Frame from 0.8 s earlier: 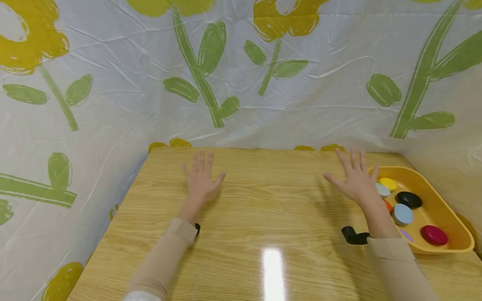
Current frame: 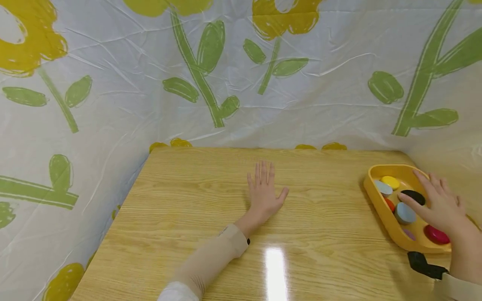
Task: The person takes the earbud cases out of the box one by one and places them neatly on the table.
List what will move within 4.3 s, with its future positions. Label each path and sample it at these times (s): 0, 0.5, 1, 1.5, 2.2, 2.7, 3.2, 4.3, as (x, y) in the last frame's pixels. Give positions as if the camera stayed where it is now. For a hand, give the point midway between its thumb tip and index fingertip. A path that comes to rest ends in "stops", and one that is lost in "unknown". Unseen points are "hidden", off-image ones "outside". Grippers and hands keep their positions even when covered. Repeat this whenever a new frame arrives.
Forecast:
orange plastic tray: (410, 209) (410, 209) (410, 209) (410, 209) (415, 206) (411, 206) (400, 209) (366, 213)
red-orange round earbud case: (390, 204) (390, 204) (390, 204) (390, 204) (389, 203) (387, 203) (375, 206) (340, 209)
yellow round earbud case: (390, 182) (390, 182) (390, 182) (390, 182) (390, 180) (388, 181) (378, 183) (350, 186)
lavender round earbud case: (409, 233) (409, 233) (409, 233) (409, 233) (410, 233) (409, 237) (395, 239) (354, 242)
dark magenta round earbud case: (437, 236) (437, 236) (437, 236) (437, 236) (437, 231) (433, 232) (421, 235) (384, 241)
pale grey oval earbud case: (383, 187) (383, 187) (383, 187) (383, 187) (383, 186) (380, 186) (370, 188) (339, 192)
light blue oval earbud case: (405, 213) (405, 213) (405, 213) (405, 213) (404, 211) (401, 211) (390, 214) (356, 218)
black oval earbud case: (413, 197) (413, 197) (413, 197) (413, 197) (411, 196) (409, 197) (398, 199) (368, 203)
left hand: (288, 174) (338, 182) (379, 196) (391, 208) (402, 212) (402, 212) (384, 210) (346, 211)
right hand: (415, 182) (453, 195) (459, 200) (456, 196) (452, 199) (451, 200) (439, 204) (404, 211)

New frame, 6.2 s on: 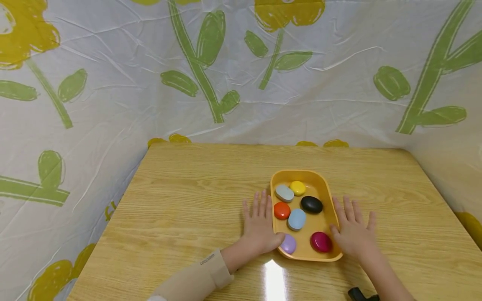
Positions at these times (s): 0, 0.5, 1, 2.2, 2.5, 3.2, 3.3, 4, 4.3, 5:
red-orange round earbud case: (282, 211) (274, 211) (275, 211) hidden hidden (269, 186) (262, 181) (249, 190) stops
lavender round earbud case: (288, 244) (279, 243) stops
dark magenta round earbud case: (321, 242) (312, 243) stops
left hand: (286, 214) (276, 214) (281, 213) (290, 217) (291, 216) (282, 185) (274, 179) (260, 189) (261, 191) (266, 183)

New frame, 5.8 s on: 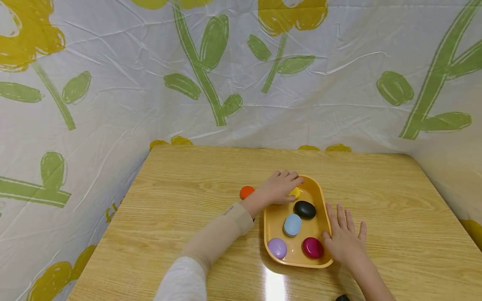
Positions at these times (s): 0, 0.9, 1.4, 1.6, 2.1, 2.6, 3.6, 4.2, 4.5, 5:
yellow round earbud case: (296, 192) hidden hidden hidden hidden hidden (231, 194) (226, 191) stops
left hand: (309, 190) (308, 198) (308, 202) (311, 196) (289, 177) (248, 184) (242, 194) (272, 196) (294, 225) (296, 250)

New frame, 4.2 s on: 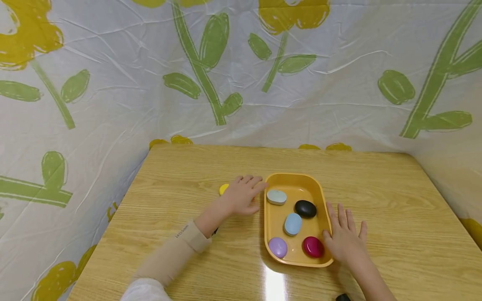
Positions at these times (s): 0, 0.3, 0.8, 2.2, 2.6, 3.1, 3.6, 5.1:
lavender round earbud case: (278, 247) (278, 247) (278, 247) (282, 247) (284, 245) (273, 208) (224, 186) hidden
left hand: (272, 195) (294, 225) (296, 249) (297, 248) (299, 246) (286, 207) (236, 185) (239, 185)

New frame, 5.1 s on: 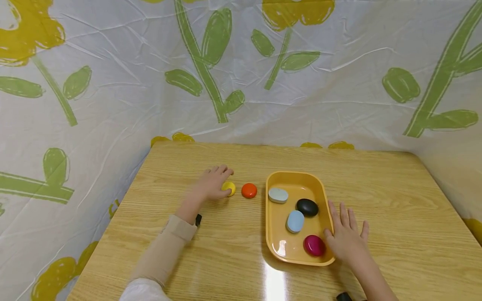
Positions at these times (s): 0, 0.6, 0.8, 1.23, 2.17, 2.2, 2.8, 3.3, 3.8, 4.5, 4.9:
dark magenta round earbud case: (314, 245) (314, 245) (314, 245) (314, 245) (313, 247) (313, 247) (307, 241) (265, 185) (206, 173) (191, 187) (192, 189)
left hand: (241, 183) (300, 221) (310, 231) (319, 245) (324, 254) (324, 255) (320, 248) (280, 192) (221, 174) (203, 186) (204, 188)

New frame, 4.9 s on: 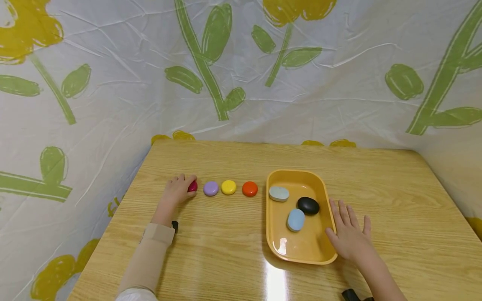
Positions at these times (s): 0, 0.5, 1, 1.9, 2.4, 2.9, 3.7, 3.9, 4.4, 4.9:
pale grey oval earbud case: (279, 193) (279, 193) (279, 193) hidden hidden (262, 183) (253, 210) (253, 210) (250, 209) (246, 208)
left hand: (204, 185) (210, 178) (276, 183) (298, 197) (302, 192) (275, 190) (263, 210) (263, 210) (287, 198) (313, 216)

